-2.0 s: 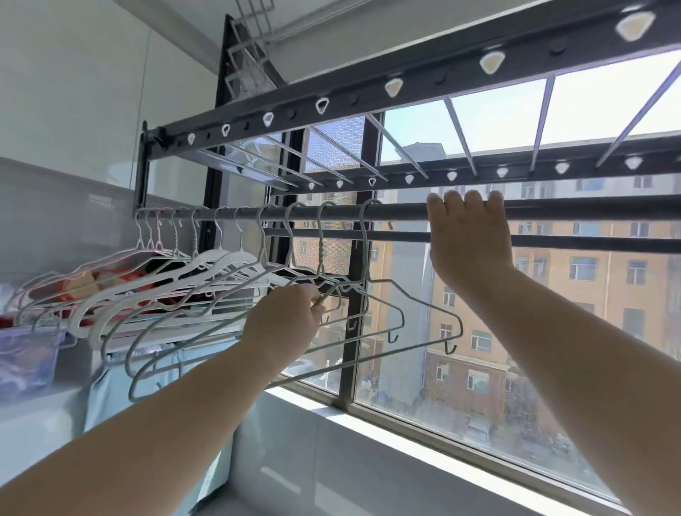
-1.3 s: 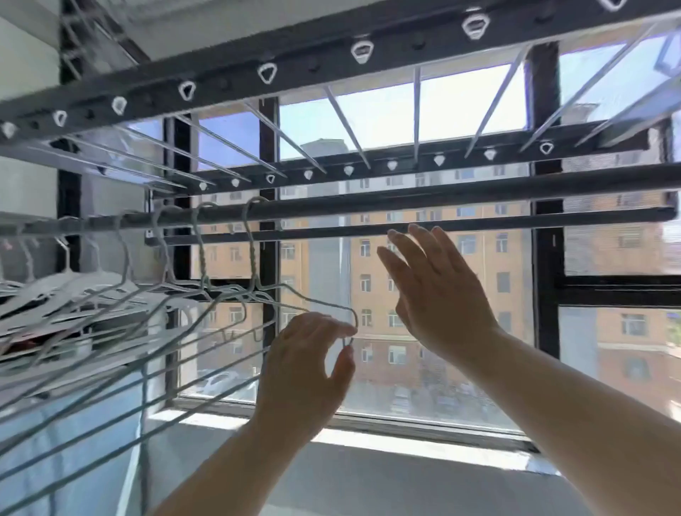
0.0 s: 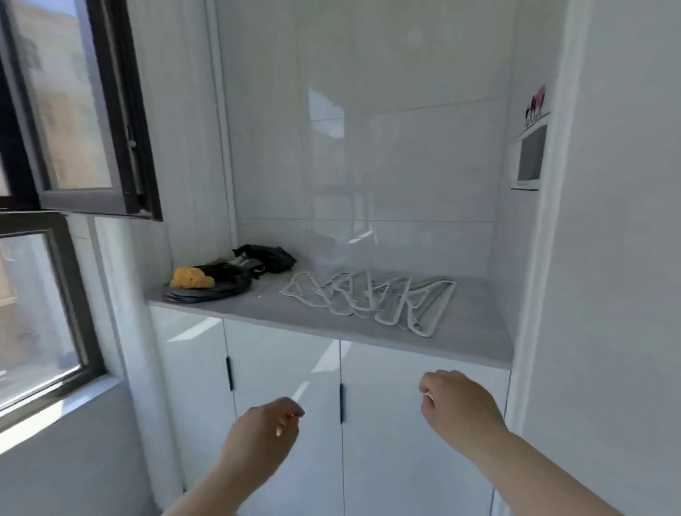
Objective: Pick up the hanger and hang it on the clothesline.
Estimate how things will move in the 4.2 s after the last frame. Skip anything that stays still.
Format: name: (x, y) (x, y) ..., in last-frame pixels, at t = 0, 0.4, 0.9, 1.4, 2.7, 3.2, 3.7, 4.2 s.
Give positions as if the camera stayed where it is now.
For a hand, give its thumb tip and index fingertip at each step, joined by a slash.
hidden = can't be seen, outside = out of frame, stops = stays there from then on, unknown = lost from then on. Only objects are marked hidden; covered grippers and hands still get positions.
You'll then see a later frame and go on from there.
white plastic hanger: (356, 291) (356, 291) (359, 281) (362, 285) (394, 261) (352, 288) (36, 437) hidden
left hand: (296, 415)/(308, 418) (355, 336)/(363, 331) (359, 299)/(350, 301) (362, 307)/(352, 312) (334, 283)/(347, 283) (271, 311)/(290, 313) unknown
right hand: (425, 379)/(418, 385) (427, 335)/(426, 327) (431, 343)/(435, 354) (425, 325)/(431, 348) (427, 317)/(434, 313) (374, 292)/(373, 277) (153, 402)/(132, 367) unknown

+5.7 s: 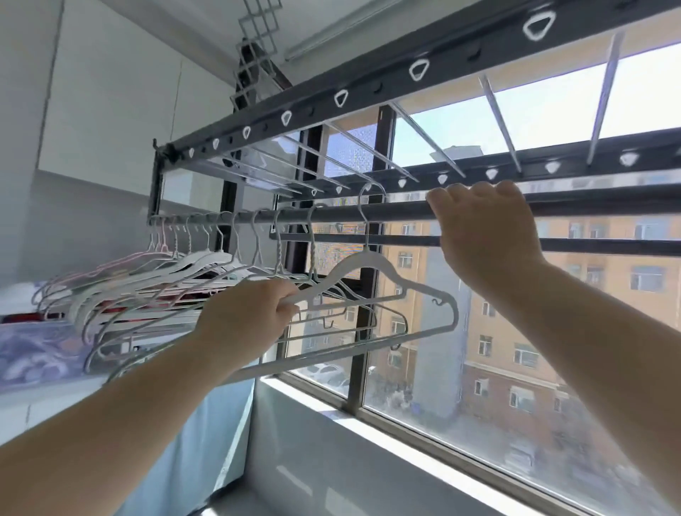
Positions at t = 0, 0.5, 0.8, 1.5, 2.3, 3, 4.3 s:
white plastic hanger: (356, 303) (341, 319) (336, 315) (382, 340) stops
left hand: (294, 290)/(297, 293) (285, 301)/(292, 302) (288, 293)/(290, 268) (598, 461)/(585, 449) unknown
right hand: (470, 232)/(457, 214) (453, 211)/(433, 184) (466, 252)/(450, 215) outside unknown

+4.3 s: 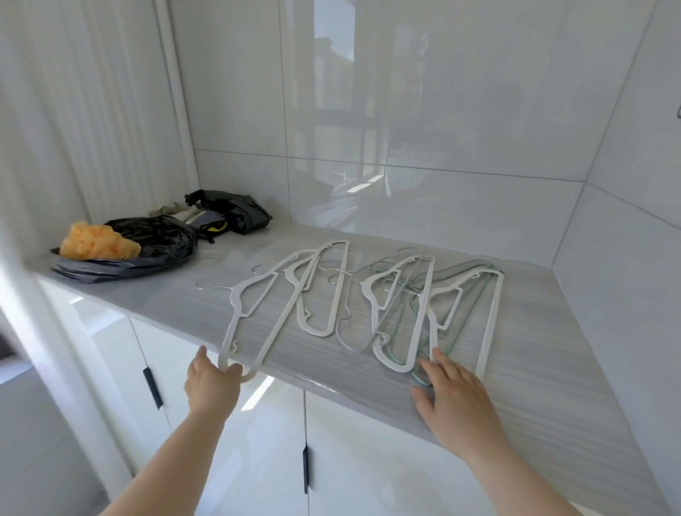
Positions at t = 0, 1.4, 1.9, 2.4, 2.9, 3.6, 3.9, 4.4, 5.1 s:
white plastic hanger: (264, 303) (282, 291) outside hidden hidden hidden hidden hidden hidden
left hand: (232, 362)/(205, 342) outside unknown
right hand: (407, 375)/(413, 339) (328, 290)/(303, 215) unknown

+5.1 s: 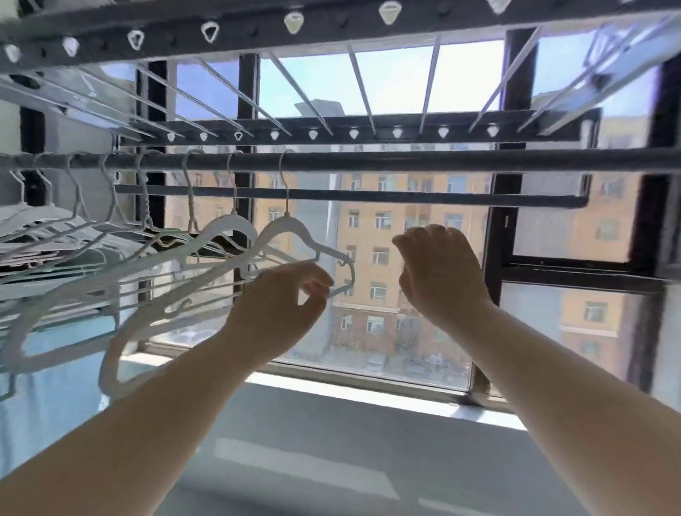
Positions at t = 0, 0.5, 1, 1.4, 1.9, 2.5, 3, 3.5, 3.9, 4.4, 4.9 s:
left hand: (327, 282)/(337, 278) (604, 394)/(620, 403) outside outside outside outside outside outside outside outside outside
right hand: (417, 280)/(407, 255) outside unknown

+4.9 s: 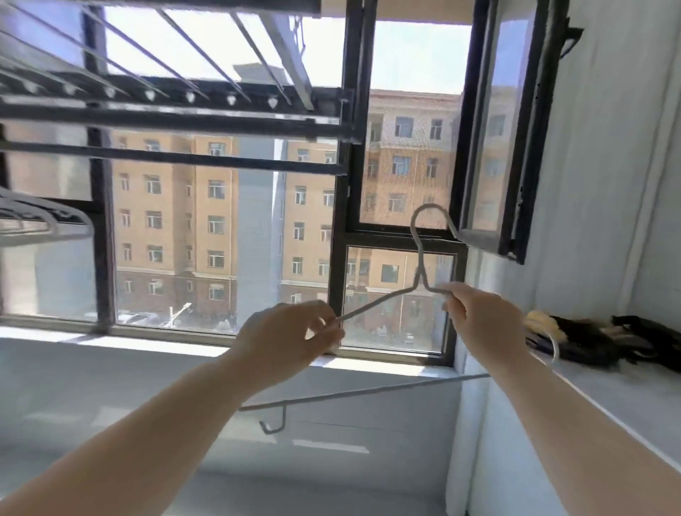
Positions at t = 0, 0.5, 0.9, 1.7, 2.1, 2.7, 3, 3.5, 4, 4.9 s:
gray wire hanger: (415, 332) (119, 294) outside outside outside outside outside outside stops
left hand: (345, 320)/(342, 327) outside/(20, 259) outside outside outside outside outside outside (136, 316)/(145, 322) outside
right hand: (443, 287)/(432, 278) (161, 241)/(161, 240) (39, 173)/(37, 161) (72, 131)/(64, 104) (64, 128)/(58, 103) (61, 132)/(49, 94) (57, 133)/(40, 90) (120, 233)/(104, 199) (270, 305)/(268, 287) outside

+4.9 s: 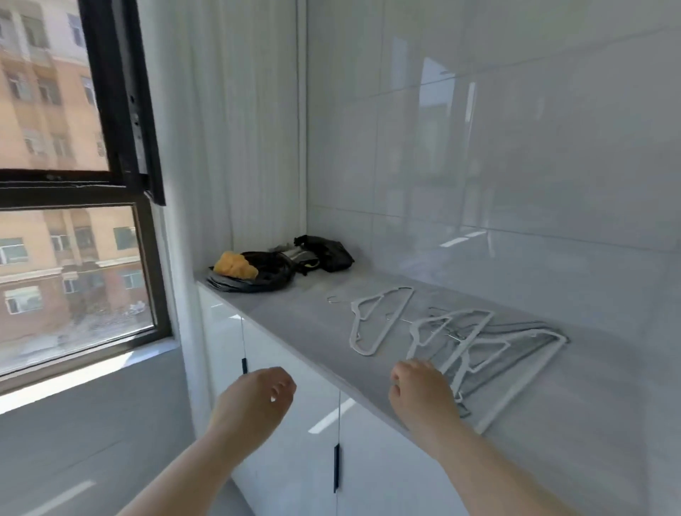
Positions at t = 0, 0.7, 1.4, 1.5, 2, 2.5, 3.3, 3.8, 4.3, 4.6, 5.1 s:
white plastic hanger: (379, 317) (379, 311) (372, 324) (367, 326) (350, 328) (325, 310) (124, 439) hidden hidden hidden hidden
left hand: (287, 372)/(297, 382) (366, 335)/(347, 327) (337, 345)/(334, 356) (328, 347)/(325, 347) (293, 355)/(301, 364) (252, 342)/(266, 351) outside unknown
right hand: (395, 371)/(391, 378) (413, 398)/(424, 410) (421, 381)/(428, 363) (417, 377)/(428, 360) (414, 381)/(424, 361) (415, 393)/(426, 399) (226, 335)/(233, 308) unknown

